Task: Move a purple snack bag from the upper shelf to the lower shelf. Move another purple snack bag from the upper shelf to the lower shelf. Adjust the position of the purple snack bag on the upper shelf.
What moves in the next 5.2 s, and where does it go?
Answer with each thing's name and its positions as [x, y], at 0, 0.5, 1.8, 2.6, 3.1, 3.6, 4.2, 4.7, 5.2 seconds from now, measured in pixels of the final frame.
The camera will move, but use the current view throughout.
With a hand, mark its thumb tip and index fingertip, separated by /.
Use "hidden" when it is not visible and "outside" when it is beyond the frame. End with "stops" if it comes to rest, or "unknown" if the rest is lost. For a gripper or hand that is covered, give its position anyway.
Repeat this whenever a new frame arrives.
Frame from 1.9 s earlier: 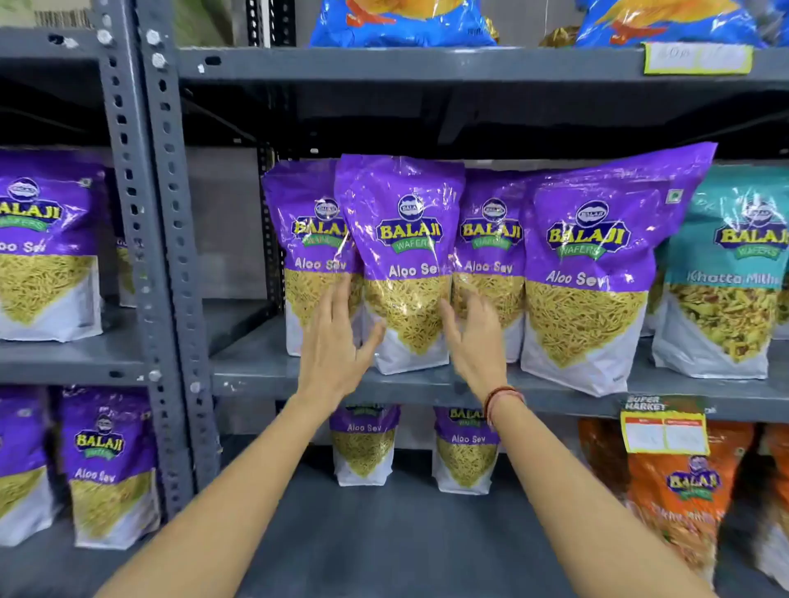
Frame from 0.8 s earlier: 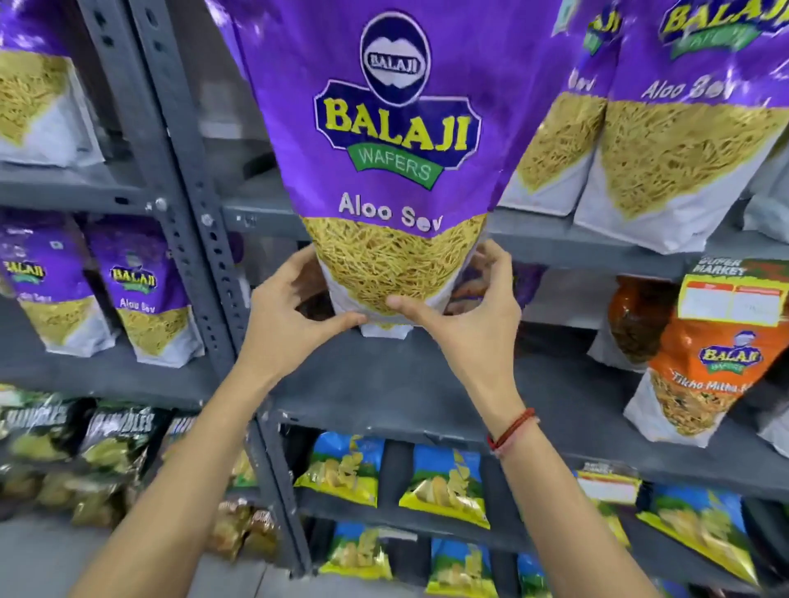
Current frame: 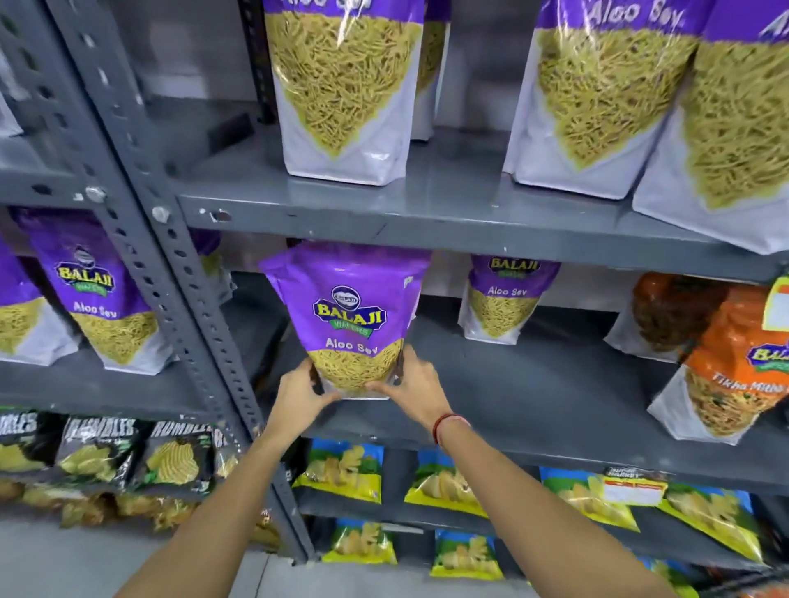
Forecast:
purple Balaji Aloo Sev bag: [350, 319] [359, 321] [422, 324] stops
purple Balaji Aloo Sev bag: [734, 123] [734, 123] outside [579, 335] [511, 335] [504, 341] [498, 350] stops
purple Balaji Aloo Sev bag: [602, 89] [602, 89] [602, 89] [602, 89] [602, 89] [602, 89] [602, 89] [629, 4] outside
left hand: [345, 398]/[328, 368] [345, 399]/[325, 381] [749, 182]/[700, 124] [544, 453]/[526, 386] [491, 406]/[478, 366] [484, 407]/[470, 375] [592, 169]/[590, 138] [553, 188]/[528, 131] [602, 180]/[580, 126]
right hand: [363, 384]/[392, 356] [377, 377]/[395, 348] outside [579, 440]/[602, 367] [512, 399]/[524, 352] [509, 402]/[524, 362] [668, 207]/[702, 167] [592, 182]/[633, 121] [652, 183]/[692, 111]

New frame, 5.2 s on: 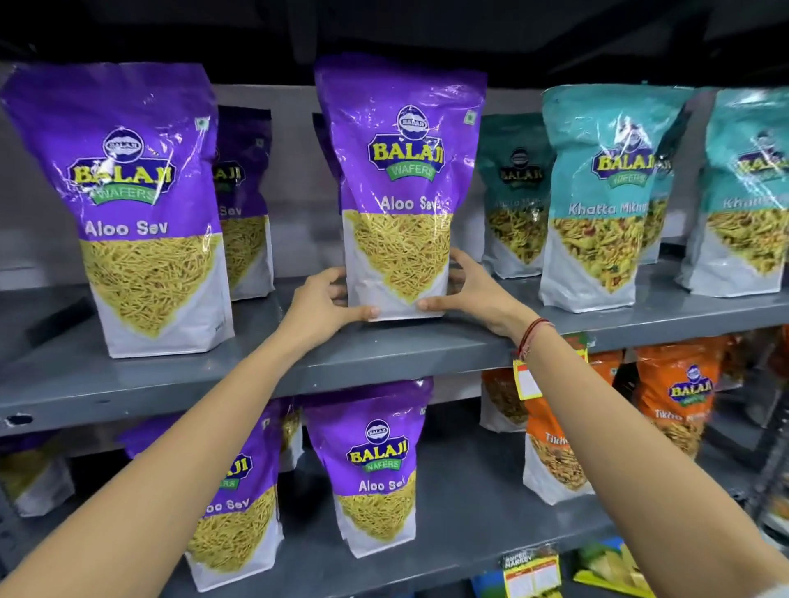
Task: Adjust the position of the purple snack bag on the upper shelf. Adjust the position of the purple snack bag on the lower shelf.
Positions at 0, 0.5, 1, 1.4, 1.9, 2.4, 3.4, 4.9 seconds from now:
purple Balaji Aloo Sev bag: [401, 189] [401, 206] [401, 207] [406, 281] stops
purple Balaji Aloo Sev bag: [136, 212] [136, 212] [136, 212] [136, 212] [147, 212] [154, 209] [171, 210] [191, 304]
left hand: [380, 316]/[362, 279] [387, 326]/[366, 282] [384, 328]/[357, 281] [350, 308]/[326, 266] [125, 317]/[59, 271] [144, 354]/[143, 307] [135, 359]/[153, 307] [216, 594]/[217, 542]
right hand: [420, 310]/[434, 258] [429, 319]/[435, 267] [424, 319]/[432, 264] [440, 249]/[473, 224] [183, 328]/[221, 265] [167, 330]/[227, 286] [205, 340]/[254, 277] [253, 567]/[282, 508]

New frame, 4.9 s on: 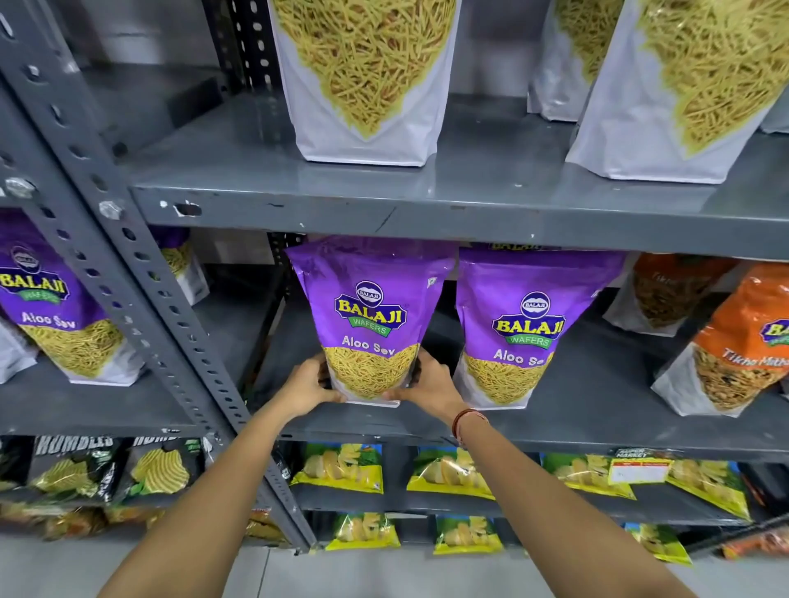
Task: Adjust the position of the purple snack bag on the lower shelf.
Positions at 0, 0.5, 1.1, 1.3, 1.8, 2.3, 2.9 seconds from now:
purple Balaji Aloo Sev bag: [520, 328] [520, 328] [520, 328] [515, 327] [543, 323] [554, 328] [539, 331]
left hand: [344, 406]/[343, 366] [346, 407]/[337, 368] [465, 411]/[445, 375] [485, 404]/[451, 356] [501, 396]/[490, 360] [505, 397]/[492, 360] [486, 403]/[477, 384]
right hand: [378, 395]/[400, 352] [386, 396]/[408, 348] [520, 392]/[545, 377] [506, 394]/[541, 356] [522, 394]/[551, 355] [534, 397]/[562, 359] [530, 406]/[554, 364]

